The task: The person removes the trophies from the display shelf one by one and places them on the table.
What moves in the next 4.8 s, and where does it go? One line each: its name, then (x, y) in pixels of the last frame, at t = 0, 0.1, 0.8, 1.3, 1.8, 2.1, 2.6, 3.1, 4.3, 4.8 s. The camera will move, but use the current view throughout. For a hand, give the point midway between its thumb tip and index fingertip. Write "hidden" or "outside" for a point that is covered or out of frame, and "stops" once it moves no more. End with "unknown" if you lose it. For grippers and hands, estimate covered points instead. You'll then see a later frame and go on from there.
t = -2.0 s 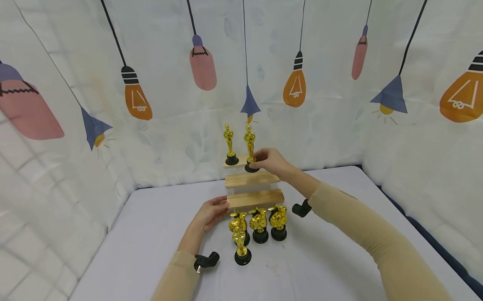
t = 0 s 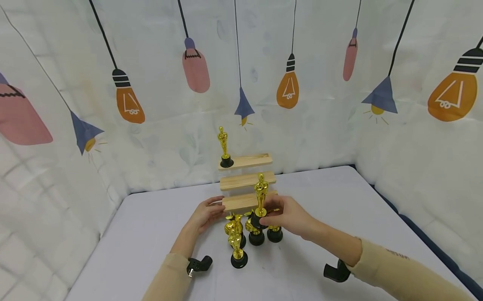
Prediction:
gold statuette trophy with black base: (261, 200) (261, 202) (261, 224) (260, 236) (258, 245) (258, 245) (259, 240) stops
right hand: (252, 218) (252, 221) (253, 239) (253, 252) (253, 260) (252, 259) (251, 256) (261, 257) (267, 214) (260, 199)

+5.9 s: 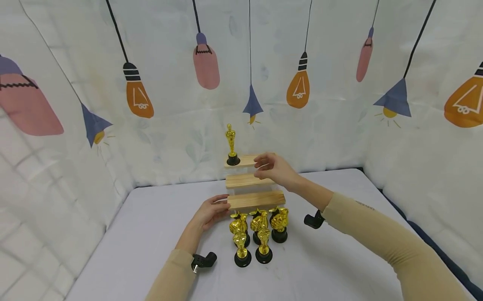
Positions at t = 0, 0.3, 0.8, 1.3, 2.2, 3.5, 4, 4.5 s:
gold statuette trophy with black base: (231, 145) (231, 145) (231, 145) (231, 145) (231, 145) (242, 144) (248, 144) (254, 145)
right hand: (246, 168) (242, 161) (235, 156) (227, 155) (223, 155) (234, 155) (241, 154) (247, 156)

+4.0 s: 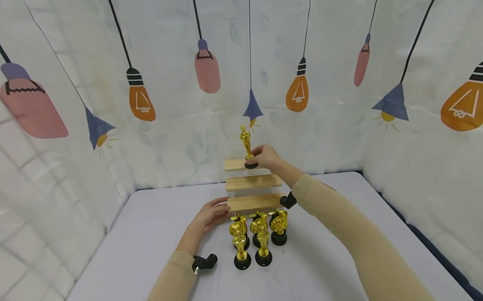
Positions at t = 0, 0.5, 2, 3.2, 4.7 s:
gold statuette trophy with black base: (248, 147) (254, 148) (277, 169) (305, 198) (292, 234)
right hand: (241, 157) (247, 159) (269, 180) (293, 211) (283, 248)

